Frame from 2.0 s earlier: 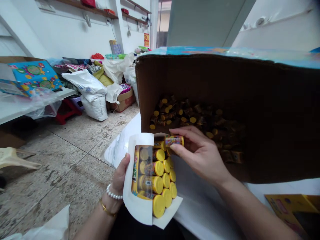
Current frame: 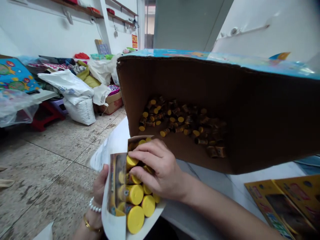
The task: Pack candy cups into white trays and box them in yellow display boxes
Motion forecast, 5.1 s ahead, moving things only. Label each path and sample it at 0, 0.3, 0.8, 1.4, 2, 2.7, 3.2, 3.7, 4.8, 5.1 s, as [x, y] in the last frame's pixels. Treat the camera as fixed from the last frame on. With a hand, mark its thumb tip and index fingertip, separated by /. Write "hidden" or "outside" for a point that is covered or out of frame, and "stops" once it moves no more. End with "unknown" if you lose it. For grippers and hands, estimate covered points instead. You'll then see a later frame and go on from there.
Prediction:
yellow display box filled with candy cups: [132, 187] [135, 190] [133, 179] [137, 182] [138, 184] [144, 181] [158, 184] [158, 184] [153, 182] [153, 183]
yellow-lidded candy cup: [131, 161] [136, 163] [129, 156] [133, 158] [135, 157] [137, 160] [148, 185] [148, 185] [147, 191] [146, 189]
yellow-lidded candy cup: [165, 133] [165, 133] [165, 133] [166, 134] [126, 146] [127, 152] [131, 187] [130, 186] [124, 187] [122, 191]
left hand: [113, 165]/[124, 160] [117, 163]/[129, 161] [109, 159]/[124, 153] [111, 158]/[130, 157] [113, 157]/[137, 151] [122, 175]/[130, 176] unknown
right hand: [135, 166]/[131, 154] [136, 163]/[135, 159] [171, 130]/[167, 131] [167, 136]/[162, 129] [140, 155]/[136, 144] [177, 186]/[175, 160] [190, 168]/[184, 160] [179, 160]/[175, 149] [176, 165]/[176, 165] [188, 187]/[173, 169]

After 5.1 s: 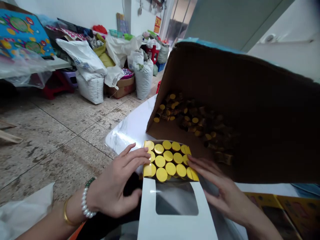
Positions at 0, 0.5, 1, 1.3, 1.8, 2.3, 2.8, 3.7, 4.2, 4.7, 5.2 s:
yellow display box filled with candy cups: [169, 171] [169, 159] [170, 159] [172, 159] [175, 157] [174, 158] [175, 160] [172, 161] stops
left hand: [142, 184]/[153, 164] [151, 153]/[154, 135] [164, 160]/[154, 134] [159, 156]/[159, 142] [170, 161]/[167, 141] [171, 165]/[169, 144] [171, 166]/[174, 143] [167, 157]/[166, 140] [167, 149]/[169, 142] [163, 142]/[167, 140] [164, 143]/[167, 142]
right hand: [198, 182]/[188, 163] [188, 158]/[187, 140] [179, 162]/[181, 139] [180, 163]/[183, 144] [181, 163]/[183, 145] [183, 165]/[182, 148] [185, 162]/[182, 146] [183, 160]/[189, 144] [189, 147]/[185, 141] [188, 145]/[182, 140] [187, 147]/[182, 145]

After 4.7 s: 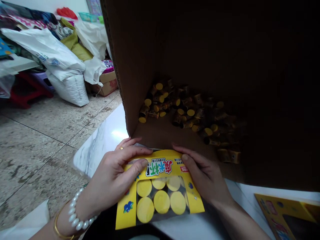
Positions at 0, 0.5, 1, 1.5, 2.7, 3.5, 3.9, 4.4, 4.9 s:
left hand: [146, 161]/[154, 154] [147, 163]/[153, 159] [148, 163]/[157, 163] [138, 164]/[147, 153] [130, 158]/[134, 156] [153, 161]/[156, 166] [147, 159]/[152, 157] [154, 164]/[157, 159] [151, 159]/[153, 158]
right hand: [184, 155]/[175, 148] [182, 161]/[175, 156] [181, 161]/[176, 157] [181, 160]/[177, 157] [183, 158]/[178, 154] [182, 156]/[178, 156] [183, 162]/[183, 160] [183, 165]/[179, 155] [181, 153]/[180, 154]

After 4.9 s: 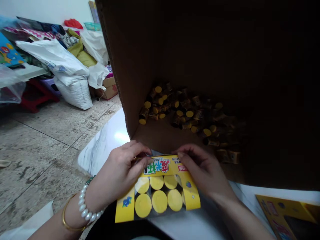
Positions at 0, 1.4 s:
right hand: [177, 151]/[177, 153] [187, 155]/[179, 155]

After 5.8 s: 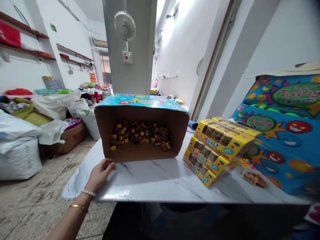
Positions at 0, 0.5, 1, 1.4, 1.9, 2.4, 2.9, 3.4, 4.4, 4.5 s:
flat unassembled yellow display box: hidden hidden outside [124, 221] outside outside outside [125, 216] [129, 184] [130, 187]

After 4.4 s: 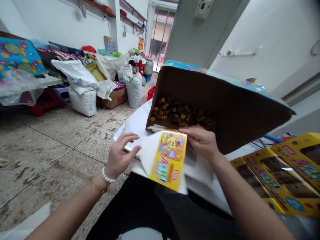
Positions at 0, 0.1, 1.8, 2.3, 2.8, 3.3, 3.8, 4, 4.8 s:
flat unassembled yellow display box: [167, 159] [167, 162] [172, 192] [170, 161] [173, 171] [189, 172] [186, 164] [191, 166] [163, 218]
left hand: [138, 148]/[137, 138] [129, 147]/[131, 143] [142, 186]/[138, 178] [162, 146]/[169, 149] [166, 156]/[170, 154] [165, 203]/[173, 178] [166, 172]/[169, 172] [174, 177]/[181, 165] outside/[149, 218]
right hand: [188, 136]/[181, 133] [187, 147]/[179, 140] [170, 185]/[171, 177] unknown

